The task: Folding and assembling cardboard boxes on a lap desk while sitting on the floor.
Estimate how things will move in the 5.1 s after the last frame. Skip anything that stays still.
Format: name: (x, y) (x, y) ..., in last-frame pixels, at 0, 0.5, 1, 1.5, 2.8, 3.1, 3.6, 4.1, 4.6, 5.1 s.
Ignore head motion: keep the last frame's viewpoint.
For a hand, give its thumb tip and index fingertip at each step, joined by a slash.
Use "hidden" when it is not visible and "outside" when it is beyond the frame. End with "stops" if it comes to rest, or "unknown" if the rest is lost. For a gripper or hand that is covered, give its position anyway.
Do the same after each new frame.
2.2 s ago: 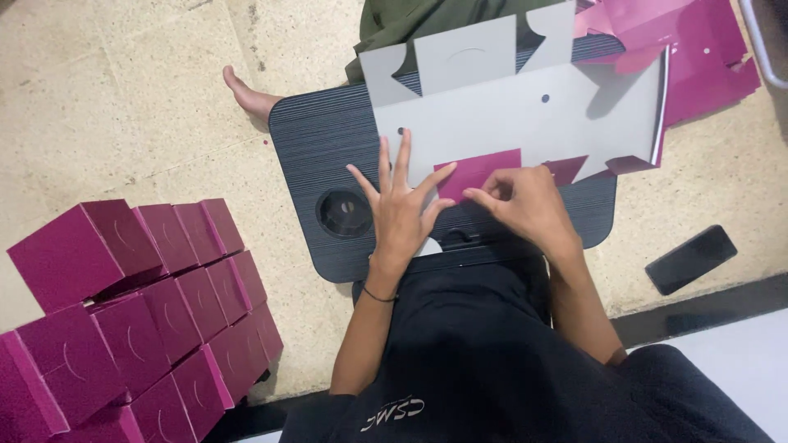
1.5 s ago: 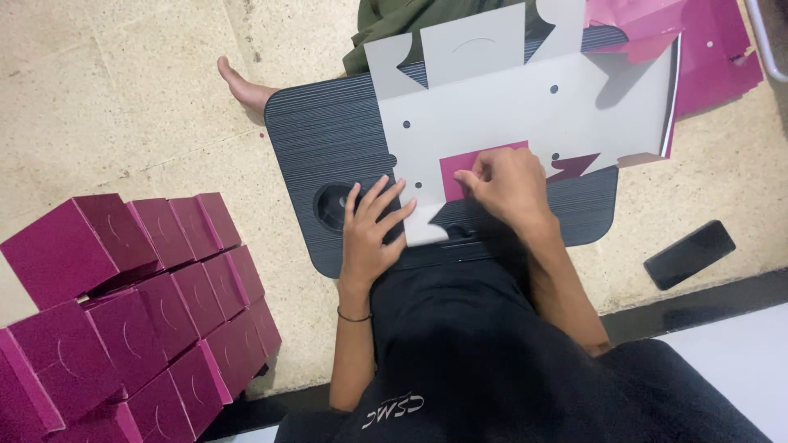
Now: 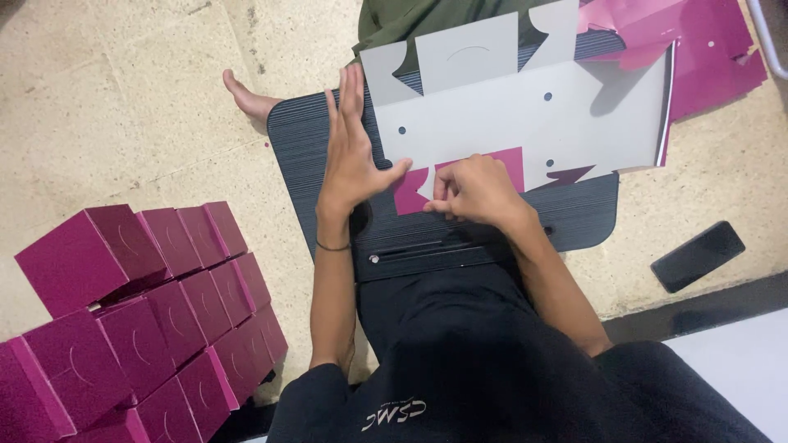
magenta cardboard box with white interior: (517, 121) (527, 119) (526, 119) (523, 126) (503, 160) (500, 160) (500, 160) (497, 159) (498, 158) (491, 157)
left hand: (414, 157)/(356, 73) (383, 166)/(412, 125) (431, 149)/(420, 104) (444, 155)/(423, 109) (435, 191)/(431, 151) (432, 190)/(428, 152) (435, 190)/(423, 154) (437, 188)/(423, 151) (434, 188)/(423, 150) (433, 183)/(422, 144)
right hand: (423, 210)/(445, 204) (434, 206)/(446, 202) (435, 206)/(444, 203) (429, 214)/(441, 209) (414, 232)/(432, 227) (432, 239)/(444, 237) (394, 204)/(422, 132) (413, 185)/(450, 121) (439, 171)/(487, 114) (425, 224)/(438, 151)

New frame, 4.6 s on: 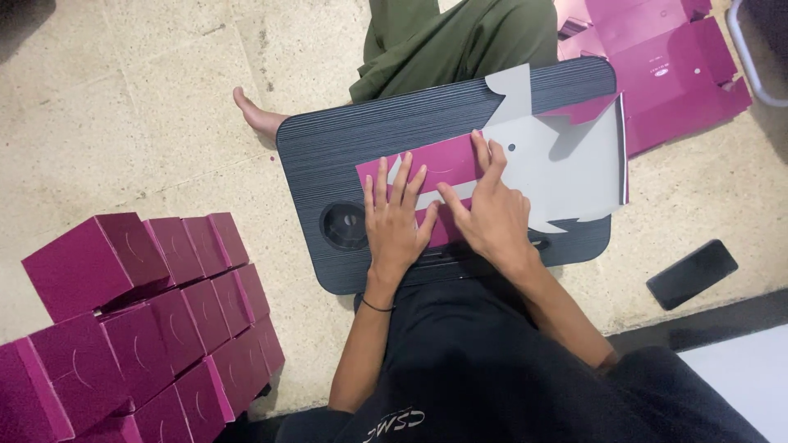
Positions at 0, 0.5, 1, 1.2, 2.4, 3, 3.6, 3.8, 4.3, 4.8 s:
magenta cardboard box with white interior: (496, 175) (490, 174) (435, 176) (428, 183) (413, 200) (409, 199) stops
left hand: (436, 202)/(425, 167) (435, 198)/(424, 160) (386, 167)/(373, 141) (376, 174)/(365, 150) (405, 185)/(407, 153) (426, 185)/(419, 160) (429, 181)/(417, 156) (431, 179)/(418, 155) (431, 178)/(425, 166) (427, 180)/(423, 164)
right hand: (440, 186)/(486, 133) (427, 235)/(440, 166) (572, 123)/(547, 114) (529, 112)/(518, 97) (468, 158)/(439, 155) (449, 139)/(454, 138) (457, 140)/(456, 130) (448, 136)/(452, 133) (439, 141)/(446, 139) (411, 145)/(424, 146)

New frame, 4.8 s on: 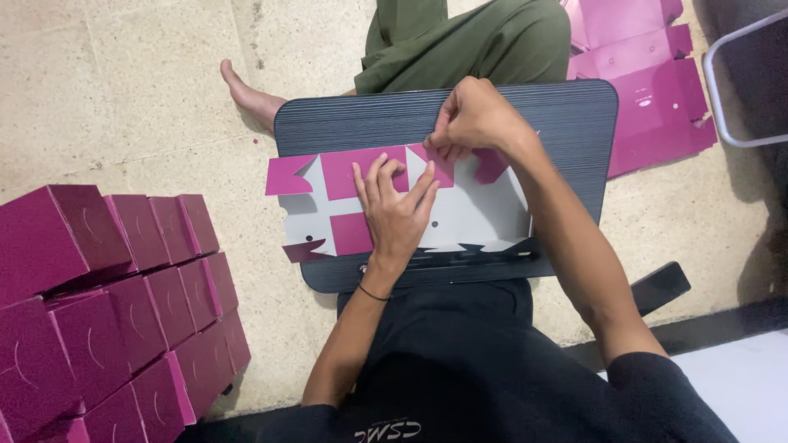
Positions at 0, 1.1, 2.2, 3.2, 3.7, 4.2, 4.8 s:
magenta cardboard box with white interior: (410, 201) (412, 185) (405, 97) (366, 128) (368, 146) (368, 156) (365, 161)
left hand: (434, 182)/(433, 165) (434, 169)/(433, 152) (322, 90)/(325, 70) (354, 215)/(356, 203) (394, 190)/(392, 176) (410, 202)/(401, 202) (415, 210)/(416, 215)
right hand: (423, 145)/(437, 147) (565, 157)/(572, 154) (586, 179)/(589, 181) (495, 180)/(494, 177) (503, 191)/(495, 181) (484, 196)/(489, 195) (474, 204)/(464, 210)

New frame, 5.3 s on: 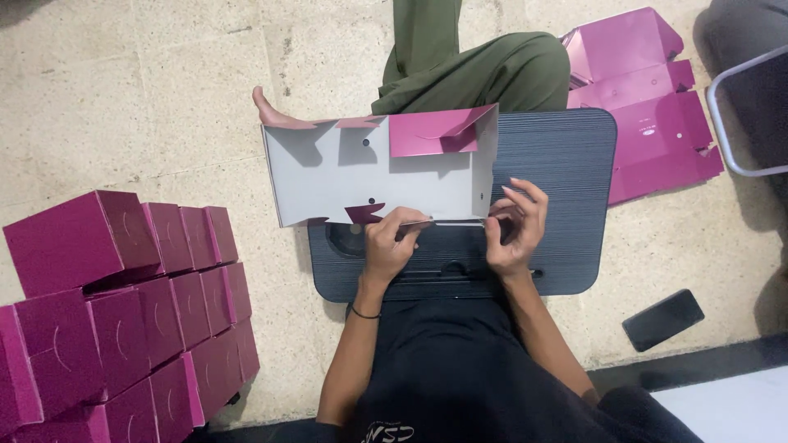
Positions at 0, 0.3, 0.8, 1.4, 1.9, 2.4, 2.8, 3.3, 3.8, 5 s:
magenta cardboard box with white interior: (382, 171) (379, 168) (377, 172) (401, 156) (406, 156) (399, 199) (400, 226) (411, 226) (450, 225) (413, 239)
left hand: (425, 220)/(425, 224) (432, 220)/(438, 224) (427, 223)/(435, 229) (371, 217)/(353, 207) (381, 217)/(376, 206) (378, 241)/(356, 220) (413, 271)/(390, 245) (428, 266)/(416, 245) (469, 304)/(454, 253) (366, 271)/(352, 233)
right hand: (490, 215)/(508, 190) (491, 207)/(503, 182) (466, 224)/(464, 216) (484, 207)/(485, 205) (490, 207)/(491, 205) (495, 245)/(504, 250) (494, 244)/(501, 262) (484, 251)/(494, 269) (483, 254)/(492, 272) (518, 289)/(506, 292)

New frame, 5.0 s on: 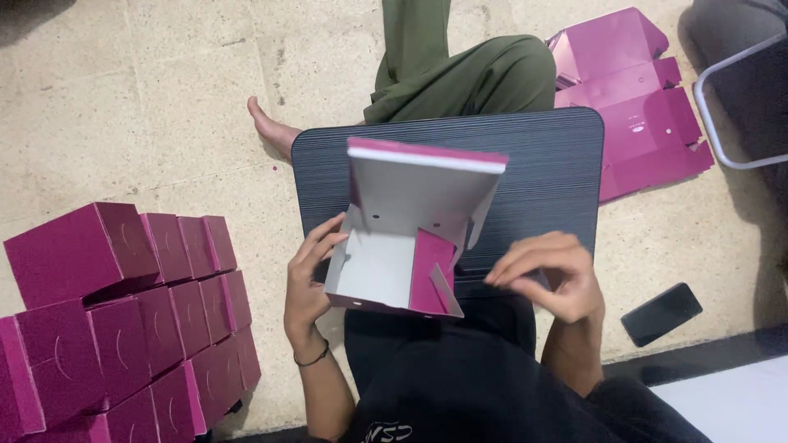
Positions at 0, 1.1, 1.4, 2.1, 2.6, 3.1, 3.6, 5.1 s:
magenta cardboard box with white interior: (406, 240) (429, 262) (416, 243) (473, 187) (490, 175) (489, 189) (490, 202) (464, 205)
left hand: (361, 273)/(346, 236) (373, 274)/(380, 241) (366, 272)/(361, 220) (357, 225)/(334, 180) (458, 243)/(450, 232) (444, 251)/(438, 247) (448, 249)/(445, 243) (432, 224)/(440, 210)
right hand: (507, 284)/(496, 288) (475, 303)/(443, 293) (494, 306)/(448, 282) (451, 242)/(459, 235) (511, 235)/(489, 220) (494, 265)/(537, 238) (487, 237)/(521, 214) (478, 238)/(478, 207)

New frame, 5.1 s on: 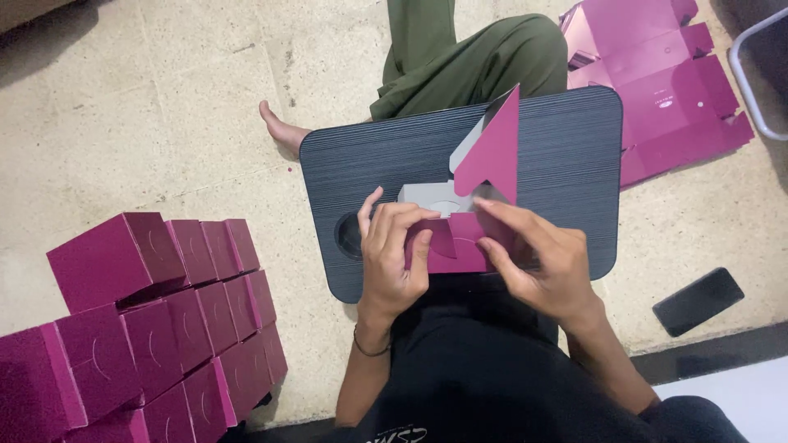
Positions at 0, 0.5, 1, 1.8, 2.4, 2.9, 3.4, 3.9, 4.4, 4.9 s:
magenta cardboard box with white interior: (462, 207) (452, 204) (446, 208) (445, 209) (443, 215) (437, 207) (440, 195) stops
left hand: (430, 228)/(438, 213) (407, 222)/(410, 211) (420, 223)/(393, 219) (425, 237)/(429, 221) (405, 272)/(407, 222) (379, 233)/(359, 200) (395, 228)/(373, 210) (382, 202)/(376, 199) (384, 209)/(375, 198) (381, 211)/(375, 197)
right hand: (478, 239)/(475, 208) (473, 235)/(467, 212) (473, 235)/(465, 215) (467, 238)/(460, 217) (465, 243)/(457, 228) (481, 251)/(467, 261) (473, 206)/(484, 213) (479, 197)/(485, 191) (479, 200)/(489, 187) (481, 205)/(492, 190)

